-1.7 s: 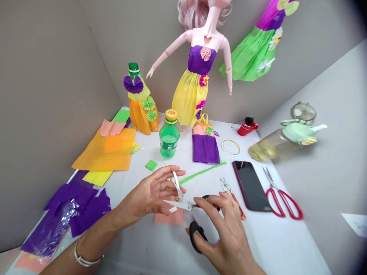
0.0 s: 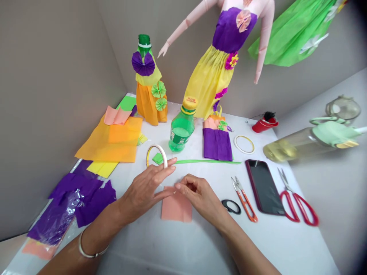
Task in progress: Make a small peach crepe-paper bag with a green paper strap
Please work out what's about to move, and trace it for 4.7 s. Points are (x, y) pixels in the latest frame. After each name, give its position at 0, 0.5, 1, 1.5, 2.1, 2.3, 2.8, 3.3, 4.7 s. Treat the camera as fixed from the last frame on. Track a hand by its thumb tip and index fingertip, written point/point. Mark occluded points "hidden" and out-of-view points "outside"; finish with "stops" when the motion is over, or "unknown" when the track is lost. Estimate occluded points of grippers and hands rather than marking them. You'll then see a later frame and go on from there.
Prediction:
right hand: (176, 184)/(183, 195) (179, 189)/(181, 196) (185, 186)/(184, 193) (181, 190)/(178, 193) (180, 190)/(179, 194) (180, 190)/(179, 195) (181, 190)/(180, 196) stops

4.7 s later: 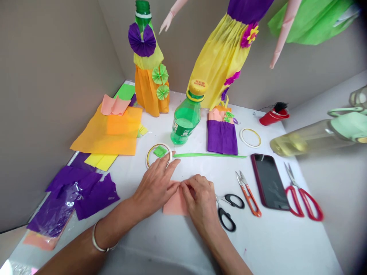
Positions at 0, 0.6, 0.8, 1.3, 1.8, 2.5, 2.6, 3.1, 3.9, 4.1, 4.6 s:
black-handled scissors: (223, 206) (223, 206) (223, 206) (223, 206) (223, 206) (223, 206) (223, 206) (223, 206) (228, 203) (224, 202) (205, 212)
thin roll of double-sided tape: (159, 157) (159, 157) (159, 157) (157, 156) (150, 157) (170, 179) (172, 175) (172, 175) (167, 171) (167, 171) (174, 184)
left hand: (174, 179)/(180, 161) (176, 180)/(180, 161) (177, 180)/(179, 161) (175, 180)/(177, 160) (146, 163)/(156, 156) (170, 192)/(178, 161) (174, 195)/(183, 164) (175, 196)/(185, 164) (169, 189)/(175, 158) (171, 189)/(176, 157) (176, 202)/(181, 163)
right hand: (186, 184)/(183, 191) (193, 183)/(189, 188) (188, 187)/(183, 188) (187, 187)/(182, 188) (207, 182)/(201, 188) (192, 198)/(186, 190) (188, 201)/(184, 192) (193, 202)/(186, 200) (235, 212)/(228, 197) (232, 214)/(227, 197) (214, 214)/(205, 200)

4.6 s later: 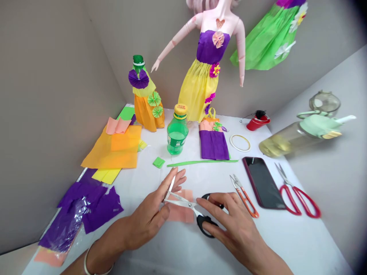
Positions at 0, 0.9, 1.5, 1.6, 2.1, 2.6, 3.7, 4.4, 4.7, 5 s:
black-handled scissors: (197, 210) (202, 209) (205, 213) (205, 213) (209, 211) (205, 186) (212, 190) stops
thin roll of double-sided tape: (170, 187) (148, 172) (140, 176) stops
left hand: (173, 202)/(175, 169) (151, 187)/(160, 159) (170, 190)/(171, 186) (173, 191)/(173, 188) (170, 187)/(170, 189) (171, 188)/(177, 192) (174, 192)/(179, 192) (174, 196)/(173, 189) stops
right hand: (208, 213)/(198, 201) (214, 212)/(205, 203) (209, 227)/(198, 210) (207, 227)/(197, 210) (210, 217)/(204, 205) (209, 192)/(208, 198) (183, 191)/(184, 198) stops

